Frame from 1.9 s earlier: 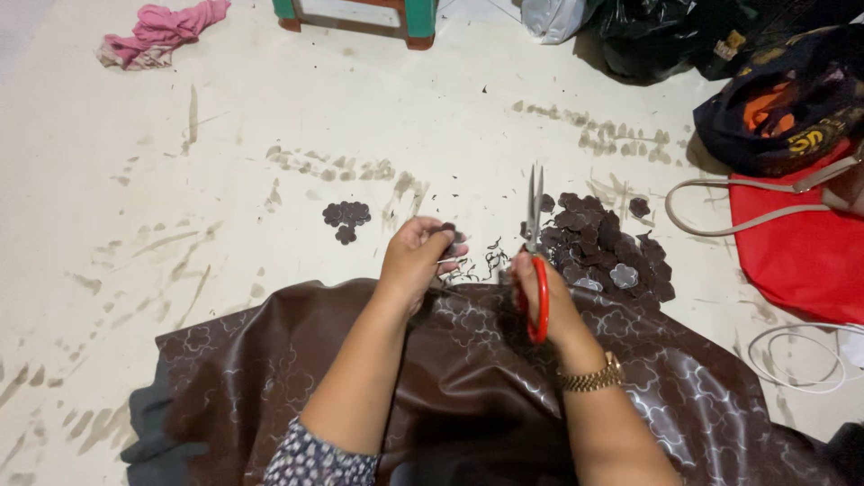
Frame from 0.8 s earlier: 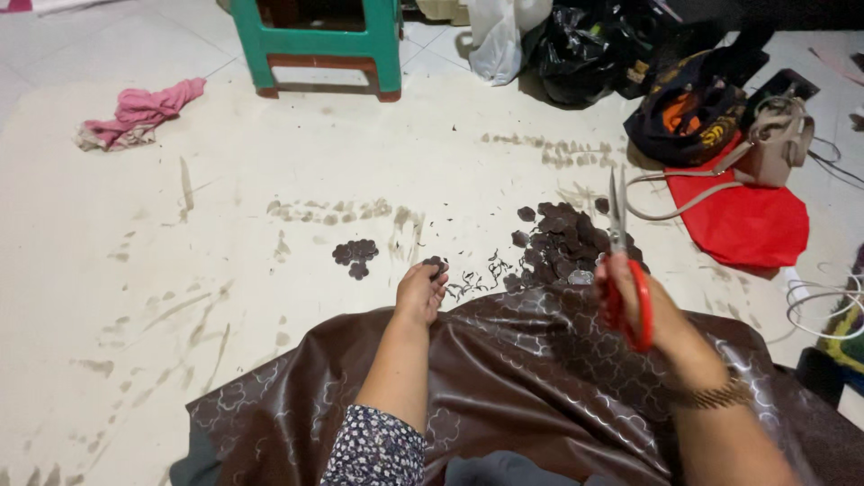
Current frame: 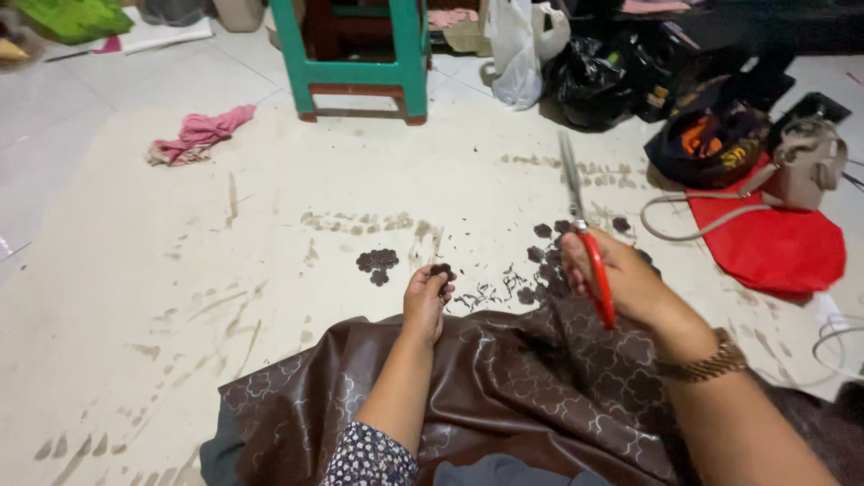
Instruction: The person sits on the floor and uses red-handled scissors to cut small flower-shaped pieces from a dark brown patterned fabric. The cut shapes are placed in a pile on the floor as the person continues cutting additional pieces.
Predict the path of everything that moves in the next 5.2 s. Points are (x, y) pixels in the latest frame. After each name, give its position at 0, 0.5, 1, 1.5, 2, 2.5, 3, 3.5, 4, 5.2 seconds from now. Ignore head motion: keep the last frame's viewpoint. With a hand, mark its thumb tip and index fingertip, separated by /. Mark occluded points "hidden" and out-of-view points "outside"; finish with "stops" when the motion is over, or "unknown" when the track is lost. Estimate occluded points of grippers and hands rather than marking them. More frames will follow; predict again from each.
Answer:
red-handled scissors: (583, 234) (536, 259) (566, 249) (578, 252) (567, 256) (640, 251) (612, 270) (603, 276) (632, 270) (604, 250)
small brown flower cutout: (441, 271) (442, 264) (519, 251) (526, 258) (380, 276) (369, 272) stops
dark brown patterned fabric sheet: (499, 394) (499, 394) (499, 394) (499, 394) (499, 394) (507, 394) (517, 400) (512, 408) (512, 419) (512, 387)
left hand: (450, 254)/(448, 247) (452, 255)/(449, 244) (500, 262)/(500, 242) (515, 266)/(512, 261) (396, 261)/(396, 268) (488, 321)/(419, 278) (533, 307)/(518, 272) (574, 341)/(591, 321) (553, 336)/(552, 324) (501, 246)/(539, 236)
right hand: (567, 242)/(567, 263) (535, 251)/(510, 280) (528, 263)/(539, 263) (536, 275)/(552, 271) (539, 268)/(552, 273) (607, 255)/(619, 263) (584, 264)/(592, 281) (575, 273)/(590, 281) (599, 259)/(599, 270) (575, 253)/(579, 257)

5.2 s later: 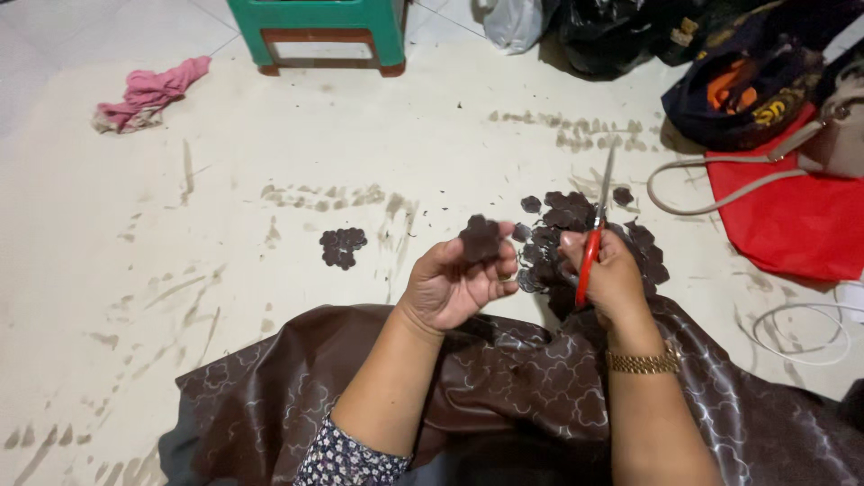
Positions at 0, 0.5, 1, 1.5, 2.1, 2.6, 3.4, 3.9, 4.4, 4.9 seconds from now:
red-handled scissors: (597, 229) (566, 218) (596, 230) (606, 231) (545, 256) (497, 276) (501, 273) (503, 268) (499, 265) (496, 263)
brown flower-shaped fabric piece: (481, 239) (497, 228) (524, 234) (523, 247) (488, 223) (460, 214) (463, 214) (476, 221) stops
left hand: (463, 239)/(513, 223) (511, 255)/(493, 190) (519, 263)/(501, 203) (497, 248)/(502, 235) (477, 223)/(479, 218) (458, 219)/(454, 217) (465, 222)/(459, 220) (478, 223)/(469, 231) stops
right hand: (563, 232)/(568, 235) (512, 237)/(537, 231) (542, 247)/(568, 242) (539, 256)/(559, 249) (505, 270)/(509, 261) (483, 302)/(476, 289) (481, 294)/(473, 283) (486, 285)/(476, 286) (484, 272)/(469, 279) (486, 266)/(479, 289)

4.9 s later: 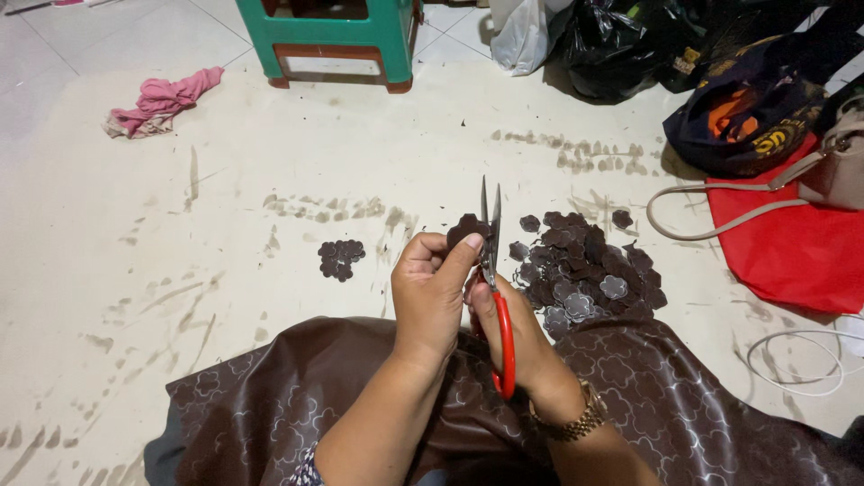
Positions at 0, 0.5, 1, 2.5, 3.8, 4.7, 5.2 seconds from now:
brown flower-shaped fabric piece: (468, 236) (457, 236) (452, 232) (434, 231) (437, 226) (447, 237) (452, 241)
left hand: (472, 239)/(464, 252) (461, 237)/(453, 241) (453, 231)/(445, 239) (437, 230)/(429, 235) (442, 232)/(427, 216) (446, 242)/(434, 236) (455, 246)/(445, 242)
right hand: (481, 284)/(474, 307) (476, 286)/(473, 309) (473, 287)/(473, 313) (465, 295)/(480, 323) (467, 298)/(471, 317) (471, 311)/(472, 320) (471, 311)/(466, 315)

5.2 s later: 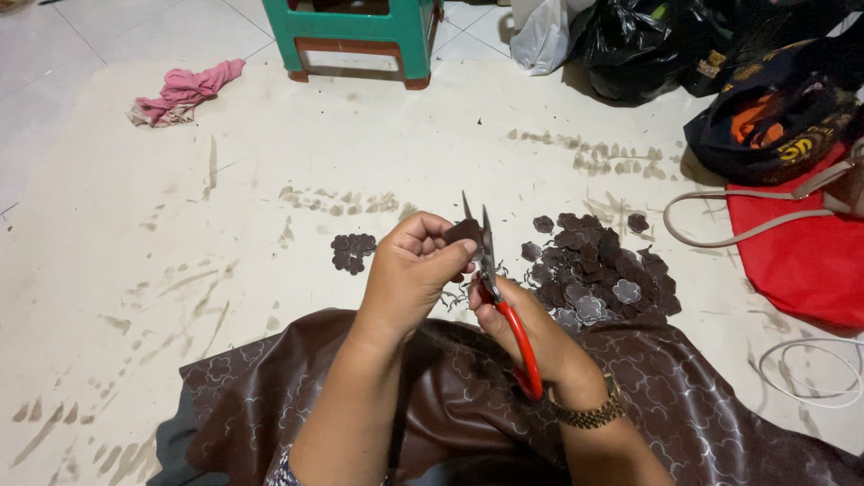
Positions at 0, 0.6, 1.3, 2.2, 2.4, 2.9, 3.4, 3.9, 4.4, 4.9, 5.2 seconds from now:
brown flower-shaped fabric piece: (464, 238) (468, 241) (466, 238) (475, 244) (472, 244) (463, 242) (472, 246) (473, 246) (486, 251) (482, 248) (477, 248)
left hand: (467, 242)/(457, 238) (469, 241)/(464, 242) (469, 239)/(462, 237) (478, 246)/(479, 248) (477, 245)/(478, 248) (470, 245)/(473, 244) (477, 249)/(480, 248) (479, 249)/(481, 250) (488, 253)/(488, 249) (484, 246)/(480, 247) (477, 238)/(478, 241)
right hand: (481, 308)/(476, 312) (485, 313)/(464, 293) (484, 314)/(478, 310) (491, 313)/(474, 299) (493, 314)/(472, 301) (492, 314)/(487, 320) (494, 321)/(472, 304) (497, 323)/(472, 296) (498, 305)/(479, 302) (494, 295)/(478, 298) (491, 297)/(485, 308)

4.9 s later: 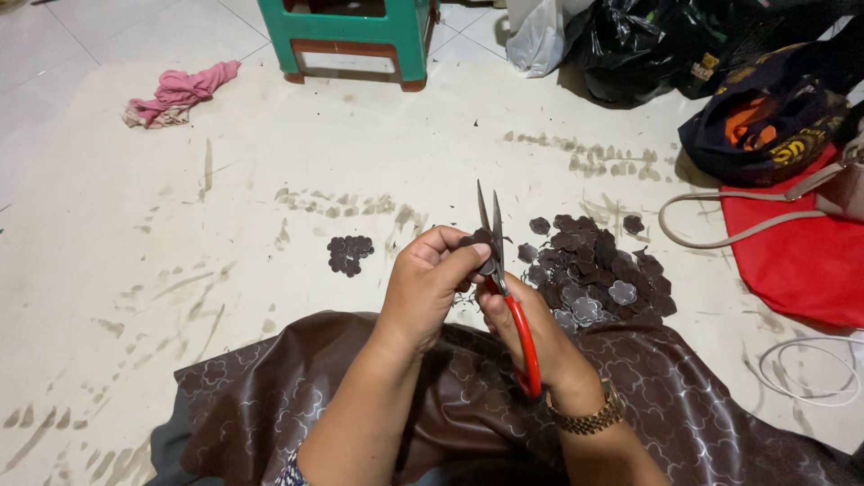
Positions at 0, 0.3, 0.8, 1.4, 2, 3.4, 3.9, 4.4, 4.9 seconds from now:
brown flower-shaped fabric piece: (479, 250) (474, 250) (469, 250) (463, 250) (449, 245) (443, 242) (450, 240) stops
left hand: (481, 248)/(477, 249) (474, 240)/(475, 243) (473, 241)/(476, 241) (469, 240)/(472, 239) (457, 238)/(459, 241) (459, 239)/(461, 246) (455, 245)/(453, 248) (458, 245)/(460, 247) (458, 247)/(460, 248)
right hand: (491, 297)/(475, 300) (488, 299)/(482, 310) (483, 299)/(481, 309) (486, 294)/(489, 316) (477, 295)/(479, 314) (480, 293)/(489, 319) (481, 310)/(479, 319) stops

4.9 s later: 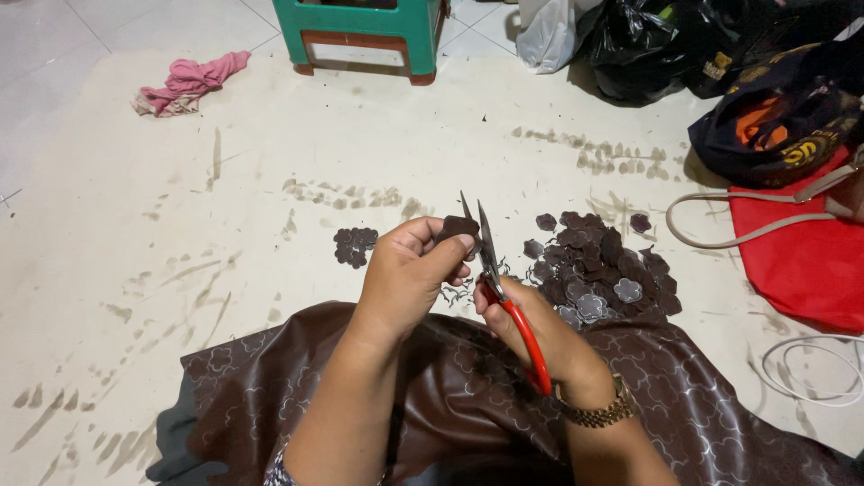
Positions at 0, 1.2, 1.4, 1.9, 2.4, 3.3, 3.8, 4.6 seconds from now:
right hand: (488, 309)/(485, 316) (482, 313)/(480, 314) (482, 310)/(481, 314) (491, 308)/(482, 318) (490, 314)/(475, 318) (473, 314)/(472, 305) (493, 297)/(468, 301) (478, 292)/(470, 304)

